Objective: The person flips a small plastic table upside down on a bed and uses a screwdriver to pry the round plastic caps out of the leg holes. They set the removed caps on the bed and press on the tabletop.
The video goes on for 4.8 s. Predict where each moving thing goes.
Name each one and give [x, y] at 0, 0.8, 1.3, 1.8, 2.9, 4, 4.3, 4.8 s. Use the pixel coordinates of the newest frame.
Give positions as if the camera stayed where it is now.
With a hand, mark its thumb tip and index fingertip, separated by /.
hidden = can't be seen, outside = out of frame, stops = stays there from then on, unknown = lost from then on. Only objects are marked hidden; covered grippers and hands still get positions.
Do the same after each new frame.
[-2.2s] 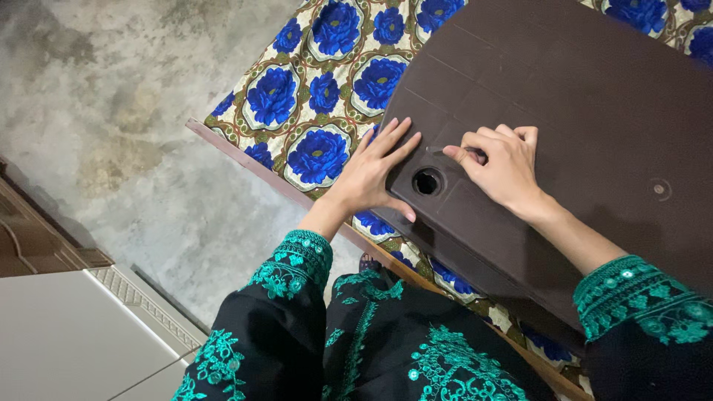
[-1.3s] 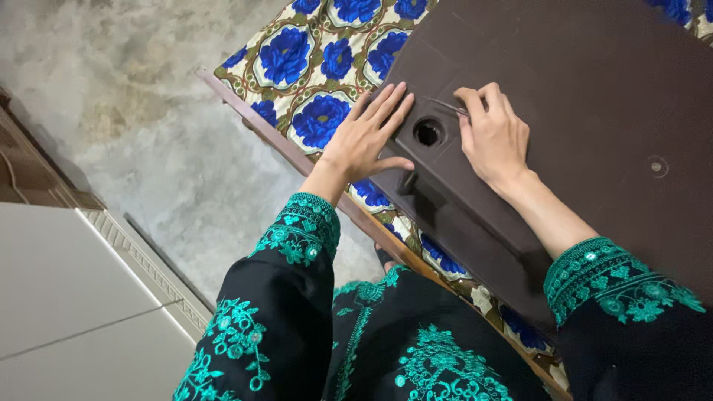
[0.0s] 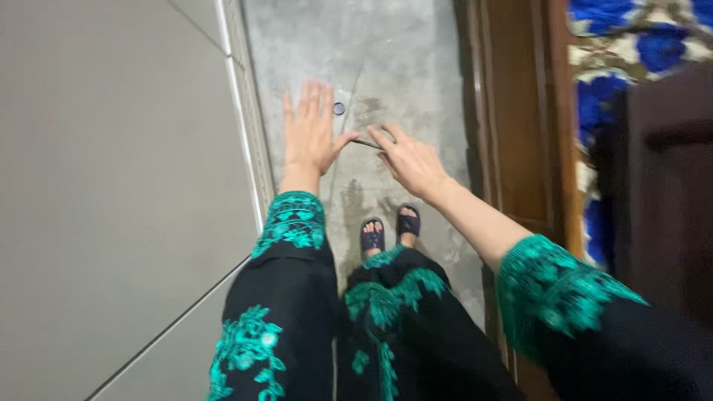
screwdriver with black handle: [372, 145] [358, 122] [342, 111] [362, 98] [686, 119] [618, 89] [599, 99] [572, 97]
round brown plastic cap: [339, 108] [339, 108] [332, 108] [339, 96] outside [680, 3] [637, 27] [591, 42]
left hand: [358, 133]/[324, 84] [339, 141]/[323, 113] [336, 121]/[328, 97] [344, 107]/[336, 85] [659, 75]/[707, 30] [610, 29]/[629, 13] [563, 51]/[592, 30] [549, 69]/[553, 46]
right hand: [382, 160]/[372, 131] [362, 127]/[359, 112] [343, 115]/[342, 102] [345, 91]/[344, 91] [703, 75]/[680, 74] [617, 52]/[615, 59] [593, 68]/[594, 71] [569, 68]/[568, 72]

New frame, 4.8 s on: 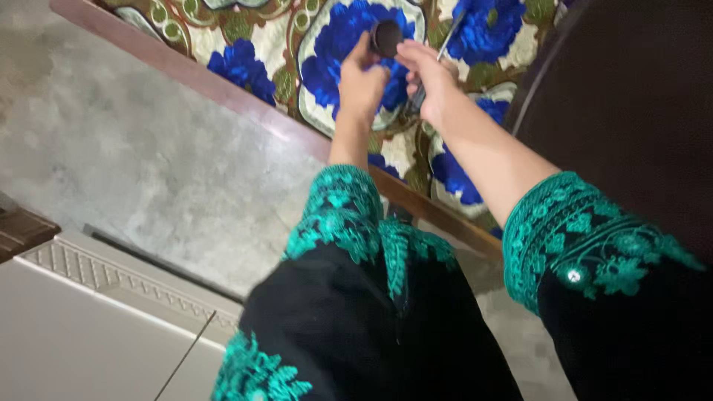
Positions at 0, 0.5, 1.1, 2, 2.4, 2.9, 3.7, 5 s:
screwdriver with black handle: [435, 63] [436, 52] outside outside outside outside outside outside
left hand: [383, 69]/[363, 34] [369, 64]/[362, 58] [391, 3]/outside unknown
right hand: [399, 48]/[404, 39] [403, 60]/[411, 43] [419, 31]/outside outside outside outside outside outside

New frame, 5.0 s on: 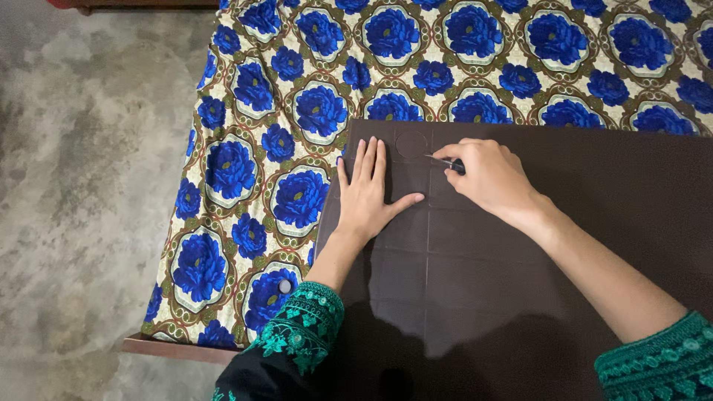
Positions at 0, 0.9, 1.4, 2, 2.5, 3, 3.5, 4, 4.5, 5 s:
screwdriver with black handle: [448, 163] [447, 161] [425, 152] [433, 162] [422, 148] [430, 163] [432, 160] [449, 161] [451, 153] [450, 152]
right hand: [450, 173]/[438, 156] [449, 170]/[438, 157] [440, 158]/[428, 155] [442, 176]/[432, 164] [434, 149]/[422, 145] [441, 180]/[431, 162] [442, 178]/[434, 160] [449, 166]/[440, 152] [447, 158]/[443, 147] [444, 156]/[441, 145]

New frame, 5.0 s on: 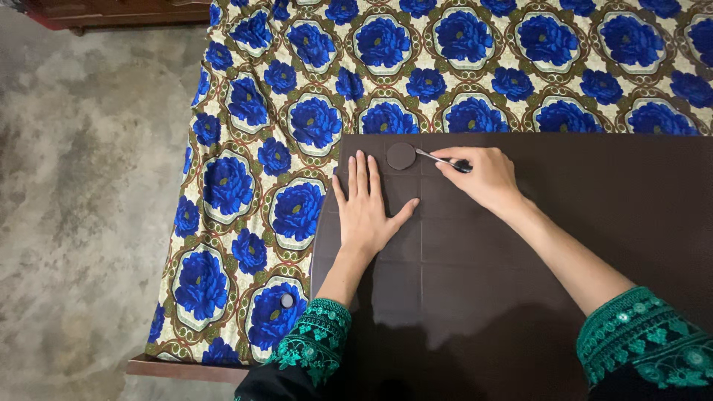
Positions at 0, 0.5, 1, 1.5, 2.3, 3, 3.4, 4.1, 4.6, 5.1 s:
screwdriver with black handle: [444, 162] [450, 131] [434, 136] [443, 141] [447, 143] [352, 207] [300, 251] [305, 290] [320, 296] [319, 286]
round brown plastic cap: [401, 156] [401, 156] [400, 151] [403, 149] [396, 128] [294, 212] [237, 257] [255, 281] [272, 297] [274, 299]
left hand: [416, 202]/[366, 157] [386, 180]/[371, 163] [364, 153]/[382, 153] [364, 147]/[385, 148] [375, 126]/[388, 129] [286, 199]/[302, 192] [244, 238]/[262, 229] [255, 278]/[267, 265] [278, 297]/[287, 285] [280, 300]/[288, 288]
right hand: [439, 166]/[436, 155] [433, 146]/[435, 145] [416, 149]/[415, 142] [424, 144]/[420, 140] [418, 137]/[417, 125] [321, 211]/[319, 190] [267, 252]/[268, 228] [286, 267]/[290, 263] [299, 289]/[306, 280] [300, 289]/[306, 283]

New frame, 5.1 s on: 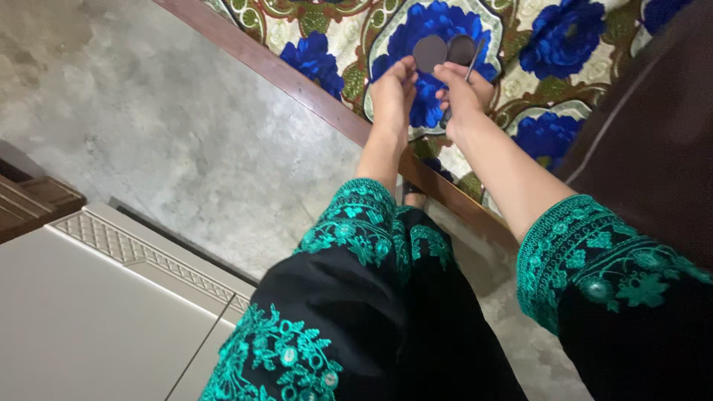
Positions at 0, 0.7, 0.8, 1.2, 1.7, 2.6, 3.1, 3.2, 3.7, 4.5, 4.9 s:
screwdriver with black handle: [465, 82] [458, 83] [465, 72] outside outside hidden hidden hidden outside outside outside
round brown plastic cap: [430, 53] [419, 63] stops
left hand: [400, 66]/[413, 56] [399, 53]/[388, 53] [399, 63]/[372, 55] [394, 27]/outside unknown
right hand: [437, 69]/[445, 66] [434, 82]/[443, 71] [446, 80]/[459, 60] [510, 18]/outside outside unknown

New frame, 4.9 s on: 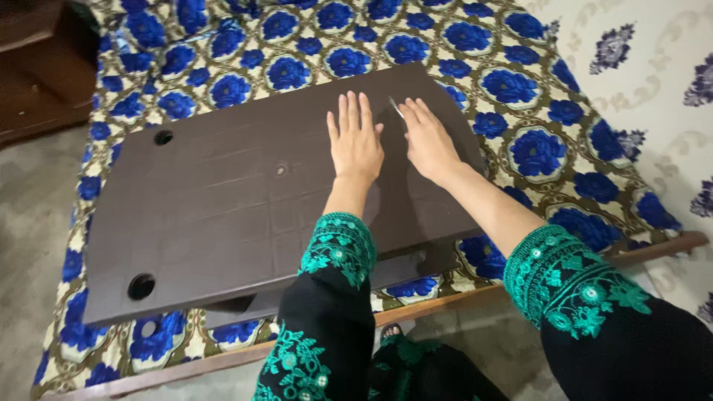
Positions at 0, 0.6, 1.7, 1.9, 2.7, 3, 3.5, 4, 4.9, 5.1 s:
screwdriver with black handle: [398, 109] [426, 109] [446, 176] [451, 191] [446, 197] [438, 201] [441, 198] [437, 199] [446, 196] [445, 197]
left hand: [379, 127]/[361, 95] [402, 138]/[384, 107] [388, 189]/[362, 165] [384, 190]/[361, 167] [384, 193]/[363, 171] [382, 197]/[362, 174] [380, 196]/[360, 174] [423, 240]/[380, 195] [428, 237]/[395, 194] [429, 230]/[400, 192]
right hand: [412, 136]/[404, 106] [438, 137]/[434, 107] [453, 180]/[437, 174] [457, 192]/[446, 189] [455, 196]/[447, 195] [448, 198]/[439, 196] [449, 199]/[439, 198] [451, 196]/[449, 197] [443, 200]/[450, 200] [440, 202]/[451, 200]

